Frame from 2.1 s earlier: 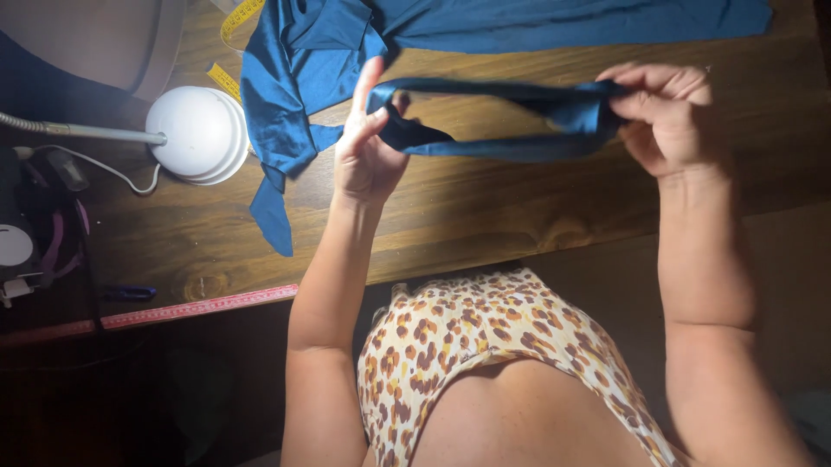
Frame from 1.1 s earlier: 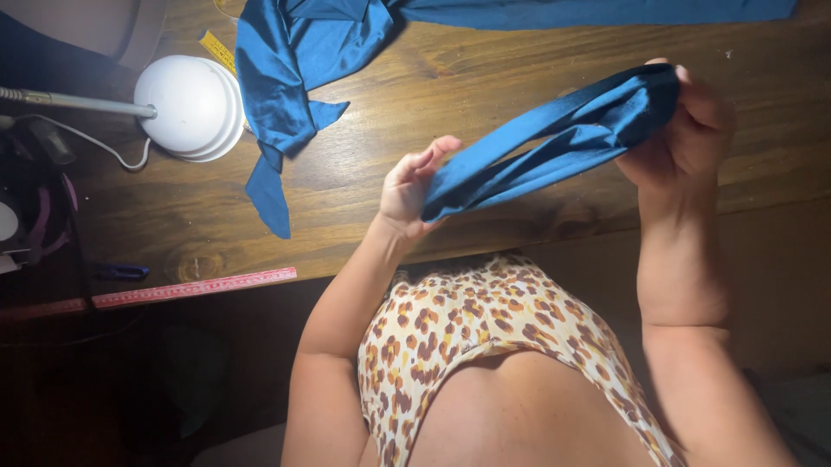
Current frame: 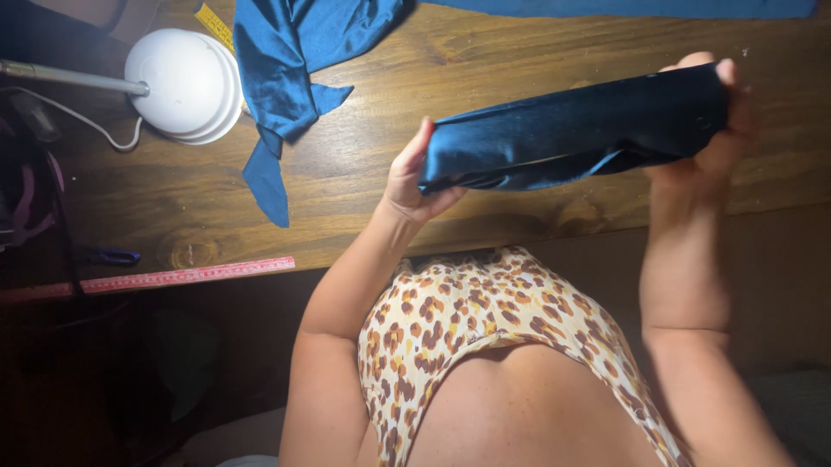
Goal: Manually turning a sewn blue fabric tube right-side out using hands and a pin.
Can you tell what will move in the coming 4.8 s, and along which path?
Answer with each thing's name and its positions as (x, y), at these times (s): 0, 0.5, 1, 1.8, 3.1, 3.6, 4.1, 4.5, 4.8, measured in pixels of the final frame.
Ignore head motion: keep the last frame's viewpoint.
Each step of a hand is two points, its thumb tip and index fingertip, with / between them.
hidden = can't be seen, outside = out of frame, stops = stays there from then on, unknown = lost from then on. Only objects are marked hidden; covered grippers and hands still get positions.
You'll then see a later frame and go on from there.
blue satin fabric tube: (571, 127) (547, 119) (537, 106) (518, 146) (495, 198) (483, 170) (484, 134) (497, 156) (477, 148)
left hand: (433, 124)/(469, 128) (443, 134)/(425, 96) (416, 121)/(445, 92) (386, 128)/(416, 138) (526, 157)/(521, 132) (478, 130)/(469, 147) (420, 113)/(437, 124) (477, 136)/(476, 138) (416, 103)/(409, 127)
right hand: (718, 70)/(690, 91) (695, 78)/(671, 87) (657, 76)/(632, 84) (643, 81)/(632, 112) (508, 77)/(506, 111) (479, 69)/(480, 87) (542, 128)/(542, 113) (525, 144)/(508, 115) (543, 178)/(535, 150)

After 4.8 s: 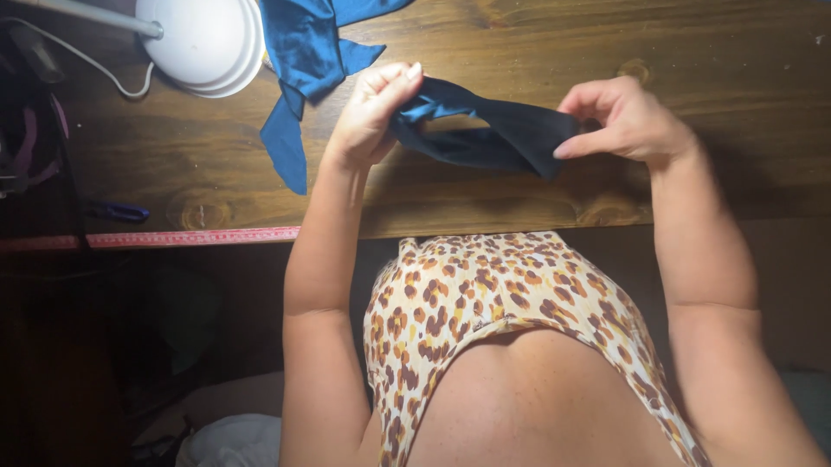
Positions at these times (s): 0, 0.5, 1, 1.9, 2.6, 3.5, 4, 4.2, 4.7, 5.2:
blue satin fabric tube: (491, 127) (557, 131) (556, 135) (534, 128) (539, 119) (468, 47) (459, 60) (491, 102) (502, 147) (509, 151)
red-headed sewing pin: hidden hidden hidden hidden (520, 75) outside outside (500, 3) (535, 65) (554, 60)
left hand: (426, 77)/(418, 104) (464, 162)/(481, 126) (466, 149)/(454, 147) (505, 137)/(497, 72) (520, 121)/(510, 79) (468, 0)/outside unknown
right hand: (561, 159)/(553, 130) (660, 67)/(655, 70) (671, 59)/(644, 69) (530, 120)/(538, 115) (561, 130)/(566, 134) (526, 119)/(526, 61) (497, 120)/(500, 109) (538, 163)/(532, 96) (539, 68)/(542, 65) (567, 65)/(567, 58)

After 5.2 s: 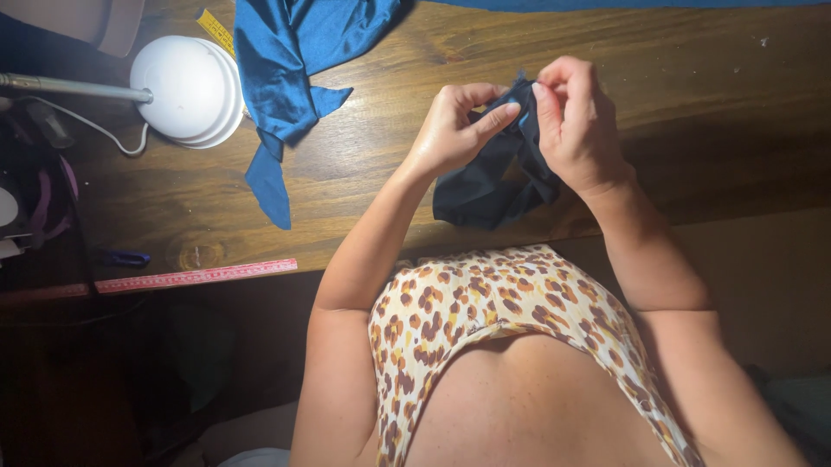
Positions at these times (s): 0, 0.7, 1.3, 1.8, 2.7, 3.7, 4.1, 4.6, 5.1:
blue satin fabric tube: (496, 169) (481, 137) (508, 123) (492, 138) (486, 138) (495, 128) (500, 128) (485, 131) (453, 120)
red-headed sewing pin: (532, 83) (532, 46) (532, 19) stops
left hand: (519, 106)/(511, 121) (484, 77)/(490, 76) (305, 127)/(278, 85) (309, 149)/(317, 130) (342, 159)/(361, 145) (334, 144)/(327, 125) (491, 185)/(479, 119) (392, 187)/(371, 136) (548, 179)/(550, 107)
right hand: (543, 88)/(543, 81) (642, 54)/(643, 51) (684, 89)/(696, 79) (746, 109)/(763, 103) (656, 132)/(657, 128) (677, 118)/(677, 92) (501, 176)/(518, 110) (673, 124)/(698, 92) (665, 83)/(677, 73)

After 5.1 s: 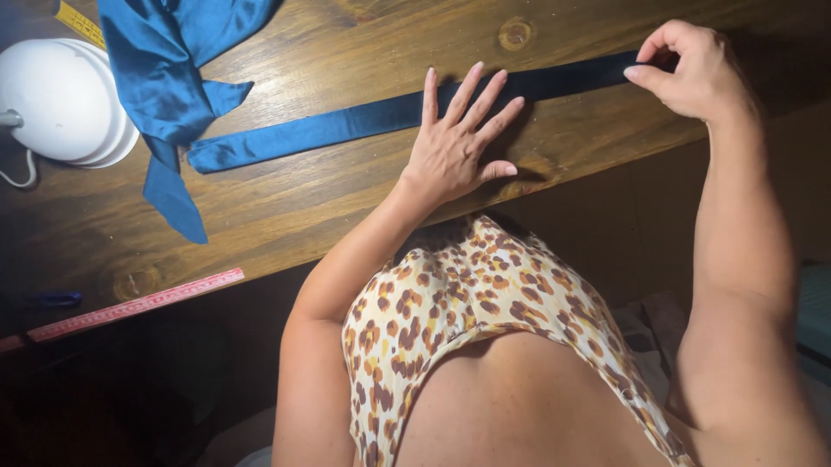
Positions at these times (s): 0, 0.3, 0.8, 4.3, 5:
blue satin fabric tube: (422, 112) (418, 110) (405, 111) (467, 104) (462, 100)
left hand: (521, 174)/(521, 99) (525, 170)/(510, 103) (504, 158)/(499, 92) (431, 191)/(408, 190) (414, 143)/(402, 112)
right hand: (633, 72)/(644, 62) (625, 83)/(633, 69) (634, 99)/(639, 87) unknown

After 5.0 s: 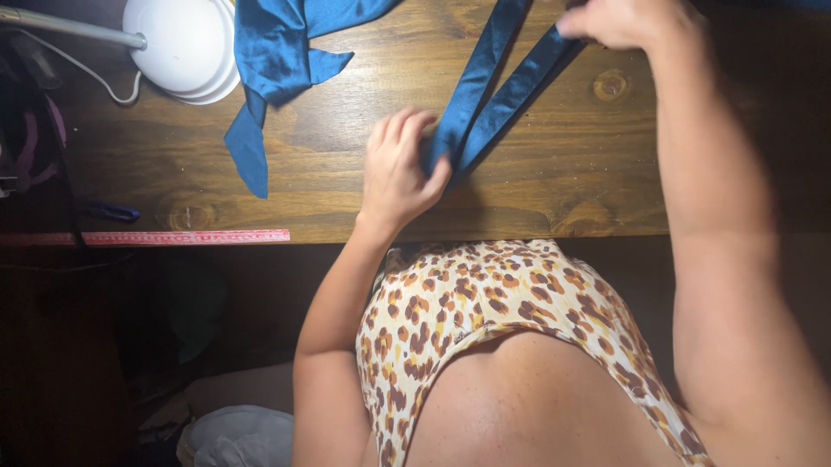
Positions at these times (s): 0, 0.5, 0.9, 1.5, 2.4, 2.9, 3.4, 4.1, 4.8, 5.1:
blue satin fabric tube: (493, 104) (483, 99) (473, 98) (473, 105) (469, 104) (474, 115) (473, 120) (460, 143) (468, 132) (464, 142)
left hand: (446, 151)/(433, 122) (460, 61)/(459, 53) (451, 50)/(451, 50) (457, 66)/(449, 34) (446, 71)/(459, 14) (475, 41)/(476, 12) (472, 47)/(480, 8) (480, 48)/(477, 12) (487, 46)/(455, 20) (481, 37)/(456, 13)

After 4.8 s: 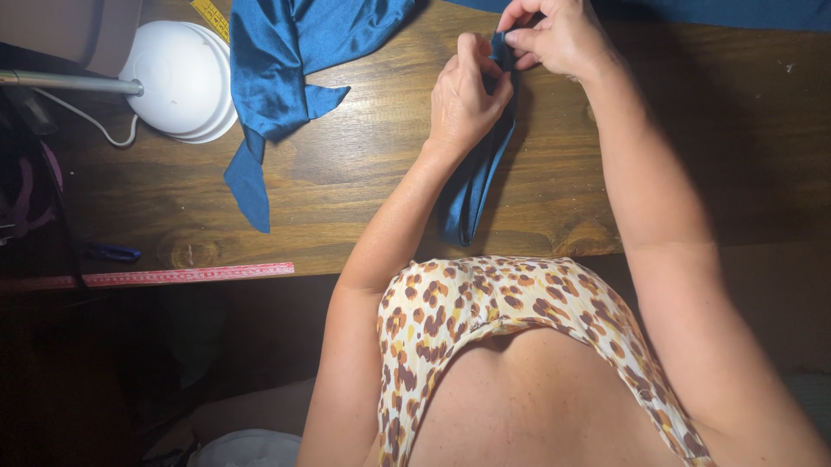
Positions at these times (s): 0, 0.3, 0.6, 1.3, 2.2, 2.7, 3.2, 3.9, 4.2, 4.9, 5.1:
blue satin fabric tube: (483, 156) (477, 165) (482, 160) (481, 157) (518, 176) (515, 189) (514, 189) (523, 196) (524, 196) (527, 206) (527, 204)
left hand: (512, 81)/(487, 54) (508, 73)/(490, 48) (510, 76)/(490, 43) (500, 79)/(484, 49) (535, 120)/(553, 104) (535, 124)/(555, 105) (543, 131)/(547, 120) (557, 160)/(559, 138) (559, 156)/(560, 138) (561, 161)/(567, 137) (556, 156)/(562, 135)
right hand: (508, 36)/(501, 29) (508, 26)/(508, 28) (506, 24)/(510, 26) (514, 40)/(516, 30) (552, 129)/(600, 109) (544, 146)/(566, 141) (545, 146)/(558, 143) (578, 138)/(582, 140) (582, 138)/(588, 127) (599, 128)/(599, 135) (594, 128)/(598, 134)

